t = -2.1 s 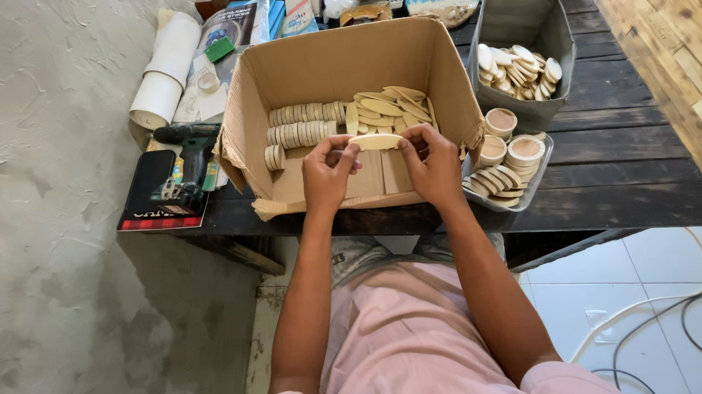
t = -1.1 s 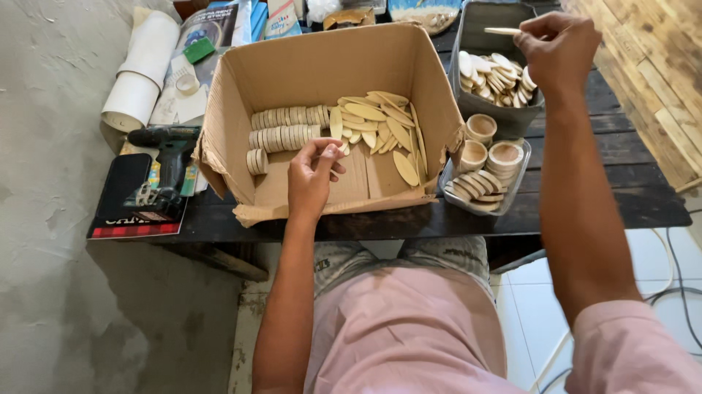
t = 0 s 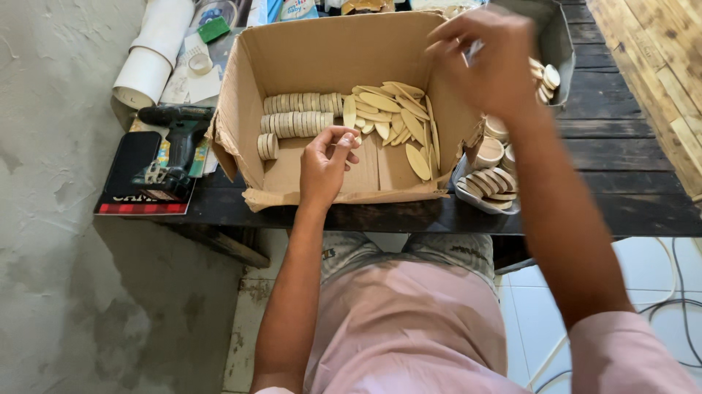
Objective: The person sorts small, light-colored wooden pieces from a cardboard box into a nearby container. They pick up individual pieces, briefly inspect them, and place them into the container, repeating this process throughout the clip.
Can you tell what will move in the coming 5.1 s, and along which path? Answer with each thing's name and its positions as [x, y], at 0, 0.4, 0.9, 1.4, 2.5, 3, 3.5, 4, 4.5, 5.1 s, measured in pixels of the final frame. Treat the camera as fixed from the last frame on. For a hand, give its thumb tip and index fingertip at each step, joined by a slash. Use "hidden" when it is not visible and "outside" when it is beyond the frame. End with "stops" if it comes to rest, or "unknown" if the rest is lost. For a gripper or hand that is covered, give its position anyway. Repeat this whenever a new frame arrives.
oval wooden piece: hidden hidden [377, 126] [366, 127] [370, 130] [368, 135] [362, 132] [361, 150] stops
left hand: [349, 135]/[358, 138] [346, 137]/[355, 136] [346, 137]/[355, 136] [351, 145]/[344, 124] [340, 136]/[347, 132] [341, 137]/[340, 130] [340, 143]/[339, 124] [343, 145]/[351, 120] [343, 149]/[349, 123] [344, 151]/[349, 120]
right hand: [439, 42]/[429, 45] [376, 150]/[375, 129] [381, 130]/[381, 127] [389, 122]/[390, 110] [391, 129]/[395, 118] [389, 131]/[393, 122] [383, 136]/[388, 125] [366, 180]/[371, 163] [367, 171]/[372, 152] [365, 179]/[372, 153]

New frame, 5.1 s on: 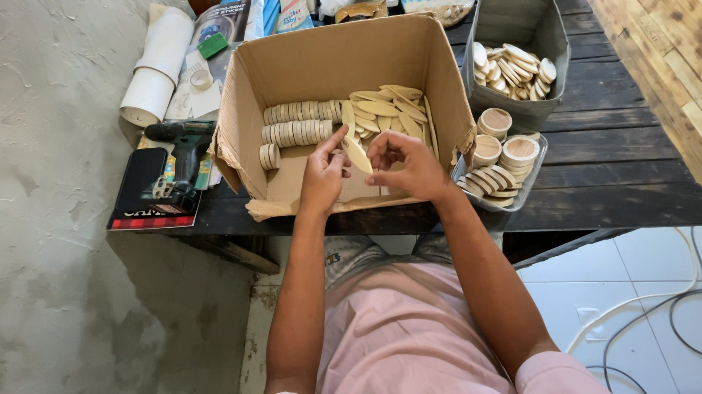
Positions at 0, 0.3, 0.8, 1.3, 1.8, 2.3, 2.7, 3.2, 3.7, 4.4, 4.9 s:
oval wooden piece: [358, 155] [367, 135] [385, 148] [358, 141] [398, 117] [560, 41] [549, 69] [544, 68] stops
oval wooden piece: [348, 115] [348, 115] [348, 115] [348, 115] [348, 115] [348, 115] [348, 115] [348, 115] [346, 115] [358, 133] [361, 138]
left hand: [342, 157]/[345, 126] [342, 150]/[344, 129] [387, 161]/[389, 145] [337, 154]/[339, 129] [329, 146]/[326, 128] [332, 144]/[334, 131] [332, 145]/[337, 132] [331, 145]/[333, 133] [326, 145]/[327, 133] [331, 139]/[328, 131] [344, 152]/[340, 133]
right hand: [364, 183]/[369, 157] [390, 132]/[389, 122] [387, 137]/[381, 127] [385, 141]/[385, 132] [430, 133]/[430, 120] [569, 39]/[573, 32] [548, 79]/[554, 78] [466, 81]/[467, 80] [345, 154]/[343, 135] [377, 131]/[374, 117] [384, 139]/[379, 128]

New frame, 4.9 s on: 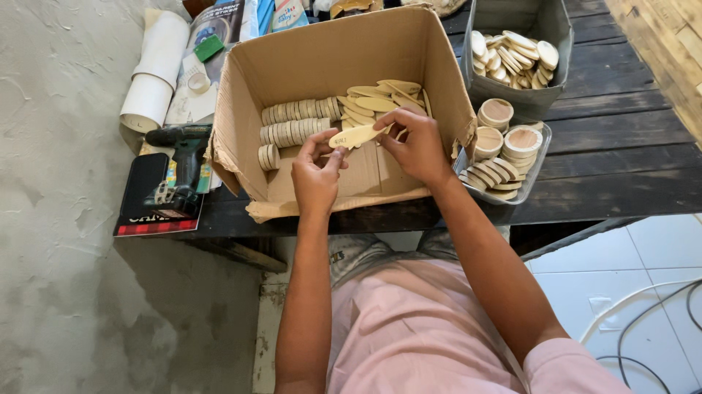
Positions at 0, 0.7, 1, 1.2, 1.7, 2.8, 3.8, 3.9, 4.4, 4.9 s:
oval wooden piece: [358, 136] [357, 136] [351, 142] [350, 147] [352, 149] [358, 151] [362, 136] [361, 136] [352, 134] [454, 95]
left hand: [341, 151]/[336, 132] [342, 152]/[337, 129] [337, 152]/[331, 128] [337, 152]/[335, 126] [341, 154]/[340, 125] [350, 153]/[347, 129] [346, 150]/[340, 130] [345, 150]/[337, 127] [330, 145]/[326, 125] [329, 143]/[329, 131]
right hand: [381, 135]/[375, 125] [376, 136]/[376, 122] [365, 154]/[363, 141] [360, 168]/[361, 158] [357, 172]/[355, 162] [359, 175]/[361, 154] [376, 133]/[383, 138] [376, 135]/[384, 138] [380, 137]/[372, 125] [558, 59]/[557, 66]

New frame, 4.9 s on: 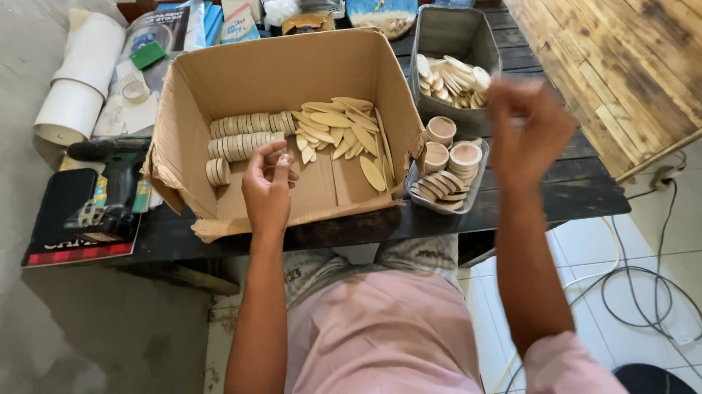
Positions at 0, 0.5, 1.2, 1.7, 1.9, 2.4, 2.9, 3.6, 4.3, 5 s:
oval wooden piece: [405, 112] [487, 82] stops
oval wooden piece: hidden hidden hidden [326, 141] [313, 147] [308, 148] [307, 151] [308, 164] [315, 170] [315, 170]
left hand: [285, 157]/[284, 145] [289, 160]/[293, 151] [287, 160]/[291, 152] [286, 161]/[290, 153] [280, 161]/[284, 152] [289, 160]/[302, 158] [289, 162]/[298, 163] [289, 162]/[297, 152] [301, 171]/[304, 152] [305, 169]/[307, 149]
right hand: [493, 84]/[493, 90] [491, 88]/[496, 80] [312, 164]/[308, 143] [326, 148]/[330, 141] [327, 143]/[335, 143] [331, 144]/[326, 138] [333, 157]/[330, 150] [316, 178]/[317, 166] [315, 198]/[317, 176] [315, 198]/[322, 179]

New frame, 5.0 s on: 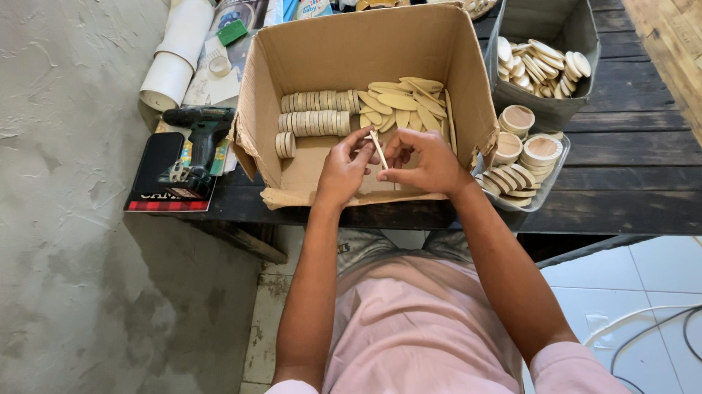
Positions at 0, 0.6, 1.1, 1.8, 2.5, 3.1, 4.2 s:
oval wooden piece: [380, 150] [392, 127] [393, 143] [380, 135] [370, 132] [457, 113] hidden
left hand: [369, 148]/[373, 129] [365, 141]/[368, 132] [396, 162]/[390, 153] [356, 136]/[358, 133] [351, 135]/[358, 140] [338, 130]/[353, 132] [347, 133]/[360, 138]
right hand: [377, 177]/[386, 159] [408, 121]/[403, 110] [402, 132]/[382, 125] [386, 140]/[387, 134] [388, 144]/[387, 134] [482, 132]/[481, 132] [595, 32]/[595, 37]

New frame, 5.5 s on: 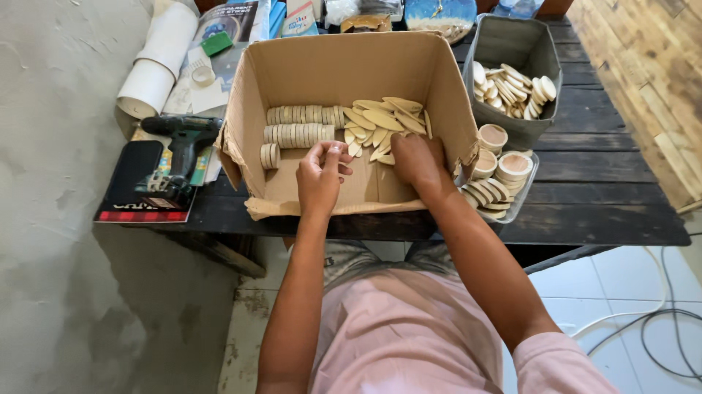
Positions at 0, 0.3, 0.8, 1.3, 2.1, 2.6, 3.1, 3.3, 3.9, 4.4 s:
oval wooden piece: [397, 160] [364, 148] [352, 139] [352, 136] [346, 155] [352, 159] [354, 160] [355, 159] [359, 150] [356, 147]
left hand: [336, 147]/[346, 149] [339, 152]/[337, 139] [332, 147]/[335, 145] [338, 155]/[324, 126] [341, 162]/[326, 128] [339, 164]/[337, 136] [341, 165]/[349, 140] [349, 166]/[349, 141] [341, 161]/[349, 141] [336, 152]/[342, 143]
right hand: [395, 158]/[398, 152] [368, 144]/[363, 140] [376, 142]/[365, 126] [374, 143]/[372, 131] [356, 181]/[356, 167] [355, 185]/[359, 166] [355, 183]/[365, 169] [355, 183]/[365, 170] [359, 157]/[368, 147] [376, 135]/[379, 129]

